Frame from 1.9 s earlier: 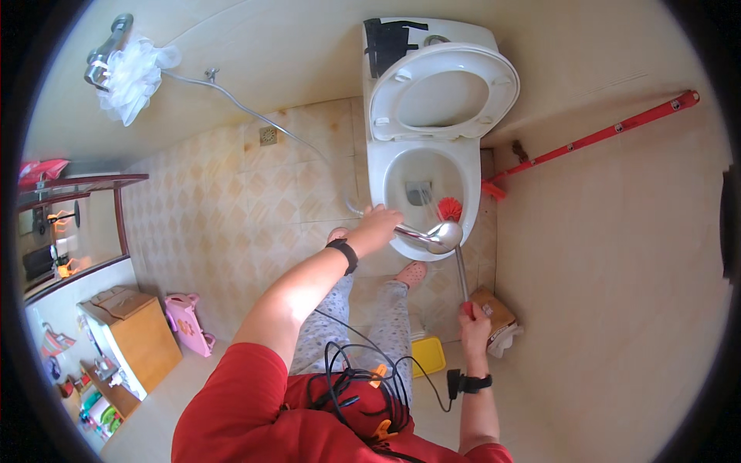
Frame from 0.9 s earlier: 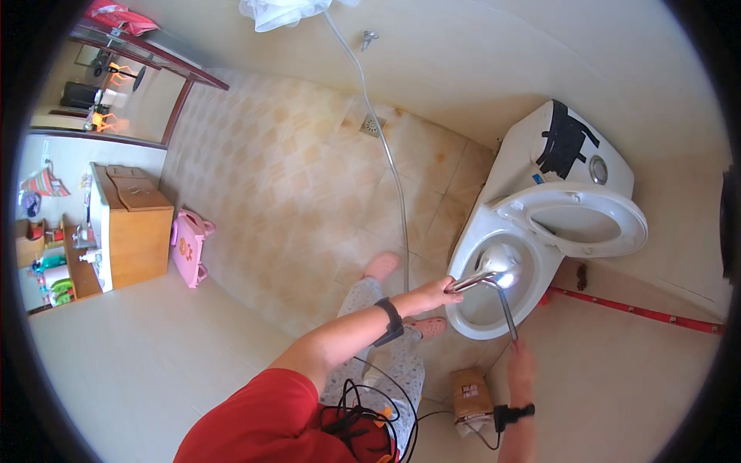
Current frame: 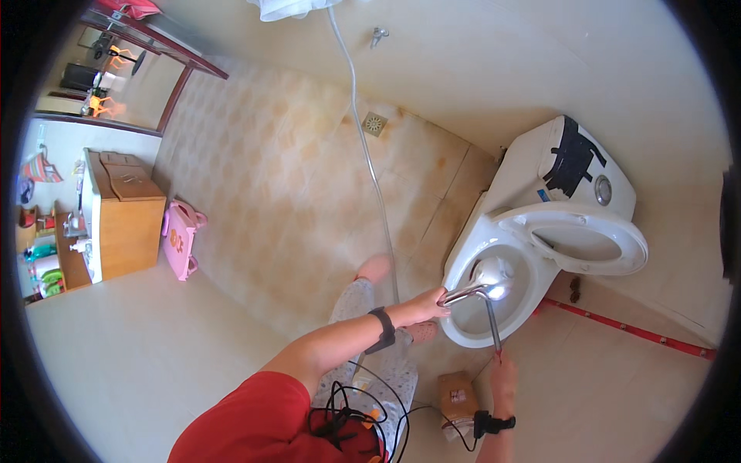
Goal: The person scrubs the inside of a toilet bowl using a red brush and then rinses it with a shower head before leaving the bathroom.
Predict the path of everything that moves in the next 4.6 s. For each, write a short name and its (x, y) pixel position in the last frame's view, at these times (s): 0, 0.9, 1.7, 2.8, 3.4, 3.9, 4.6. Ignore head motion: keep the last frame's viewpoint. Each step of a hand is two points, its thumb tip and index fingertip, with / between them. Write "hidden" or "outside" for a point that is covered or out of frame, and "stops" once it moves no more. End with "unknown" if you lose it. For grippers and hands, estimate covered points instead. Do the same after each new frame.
chrome handheld shower head: (482, 284) (503, 333) (483, 371) (499, 321) (503, 303) (496, 309) (483, 303)
red toilet brush with metal handle: (491, 317) (479, 347) (473, 345) (473, 354) (516, 379) (578, 335) (563, 294)
left hand: (450, 309)/(443, 301) (461, 333)/(462, 322) (452, 341)/(459, 338) (457, 330)/(461, 318) (466, 321)/(469, 310) (459, 327)/(461, 319) (445, 319)/(443, 308)
right hand: (495, 349)/(496, 349) (468, 396)/(480, 389) (460, 403)/(469, 398) (461, 411)/(473, 406) (499, 445)/(508, 442) (593, 387)/(589, 387) (588, 313)/(585, 313)

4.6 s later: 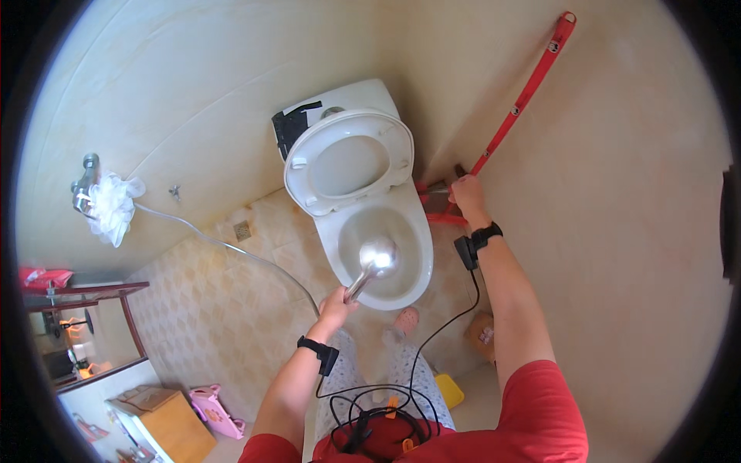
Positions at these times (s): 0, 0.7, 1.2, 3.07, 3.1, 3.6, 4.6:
chrome handheld shower head: (370, 265) (411, 284) (443, 291) (447, 317) (447, 318) (422, 321) (445, 327)
red toilet brush with metal handle: (440, 191) (445, 176) stops
left hand: (355, 301)/(348, 296) (376, 304)/(374, 298) (360, 322)/(355, 302) (215, 396)/(213, 390) (214, 396)/(212, 390) (217, 393)/(215, 387) (219, 395)/(219, 390)
right hand: (453, 181)/(453, 183) (394, 290)/(387, 297) (422, 285)/(420, 290) (419, 308)/(419, 314) (420, 307)/(420, 313) (385, 315)/(389, 317) (420, 320)/(420, 326)

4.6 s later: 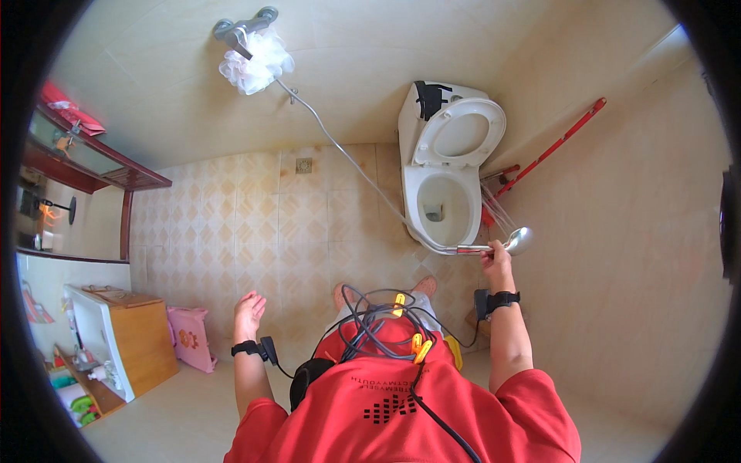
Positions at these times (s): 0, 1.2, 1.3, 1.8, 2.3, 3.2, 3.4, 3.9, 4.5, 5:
chrome handheld shower head: (507, 245) (474, 295) (474, 297) (489, 285) (478, 267) (464, 267) (464, 273) (522, 262) (593, 173) (621, 138)
left hand: (253, 292)/(253, 288) (255, 280)/(255, 277) (255, 279)/(255, 276) (262, 275)/(264, 271) (258, 278)/(259, 274) (253, 282)/(254, 278) (253, 281)/(255, 276) (262, 266)/(263, 261) (271, 277)/(271, 272) (282, 283)/(279, 277)
right hand: (491, 238)/(489, 243) (457, 288)/(454, 293) (458, 289)/(454, 294) (474, 277)/(471, 281) (467, 254)/(464, 256) (451, 255)/(448, 258) (452, 262)/(449, 266) (507, 254)/(505, 258) (577, 168)/(579, 173) (604, 132)/(607, 136)

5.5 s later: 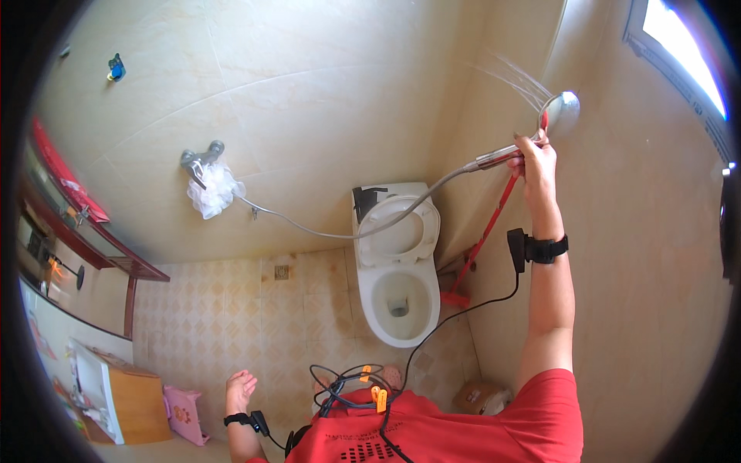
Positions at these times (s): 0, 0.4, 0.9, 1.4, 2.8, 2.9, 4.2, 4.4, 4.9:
chrome handheld shower head: (545, 132) (522, 127) (561, 131) (541, 197) (511, 322) (508, 331) (486, 365) (481, 353) (474, 314)
left hand: (244, 371)/(244, 367) (244, 374)/(244, 371) (246, 382)/(246, 379) (246, 387)/(246, 385) (246, 396)/(247, 394) stops
right hand: (519, 135)/(525, 137) (502, 136)/(507, 138) (532, 134)/(540, 140) (522, 200)/(524, 199) (497, 313)/(496, 318) (497, 321)/(495, 325) (482, 356)/(480, 359) (478, 345)/(474, 346) (471, 306)/(470, 309)

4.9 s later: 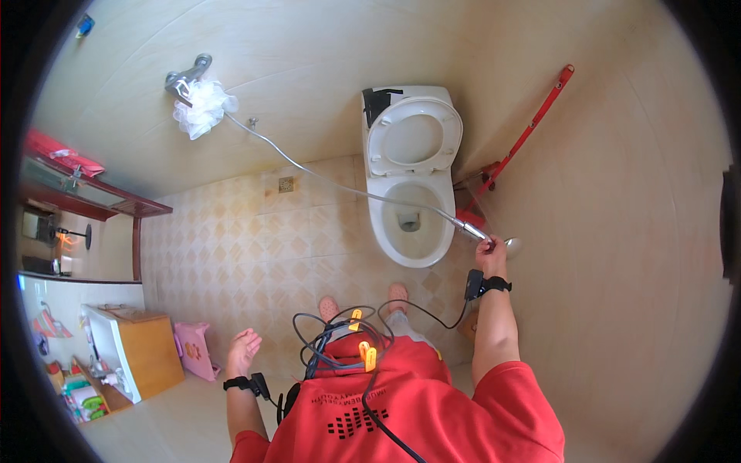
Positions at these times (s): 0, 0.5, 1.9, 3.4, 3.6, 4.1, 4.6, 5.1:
chrome handheld shower head: (493, 241) (490, 198) (455, 246) (471, 258) (476, 245) (451, 271) (431, 263) (444, 249)
left hand: (248, 330)/(249, 326) (247, 336)/(247, 332) (246, 340)/(249, 337) (230, 328)/(233, 325) (229, 327)/(232, 325) (229, 325)/(231, 322) (224, 322)/(226, 320) (210, 295)/(212, 294)
right hand: (491, 232)/(489, 234) (490, 188)/(489, 191) (452, 237)/(454, 241) (468, 245)/(465, 249) (474, 234)/(472, 239) (448, 261)/(445, 265) (423, 255)/(422, 260) (435, 239)/(434, 243)

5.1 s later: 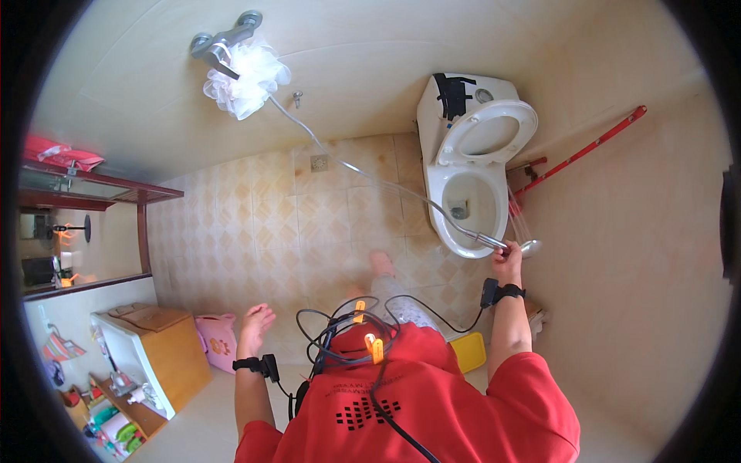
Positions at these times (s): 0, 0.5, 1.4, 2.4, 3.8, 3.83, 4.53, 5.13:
chrome handheld shower head: (514, 248) (465, 258) (405, 288) (394, 271) (393, 276) (392, 276) (400, 306) (423, 342)
left hand: (264, 306)/(264, 302) (235, 279)/(239, 276) (204, 269)/(208, 268) (204, 273)/(207, 271) (210, 271)/(214, 269) (210, 271)/(214, 269) (209, 265)/(213, 262) (222, 252)/(227, 249)
right hand: (506, 238)/(504, 242) (456, 248)/(453, 251) (412, 291)/(408, 292) (402, 270)/(395, 267) (394, 267)/(389, 269) (393, 268)/(388, 270) (407, 301)/(400, 299) (429, 334)/(424, 332)

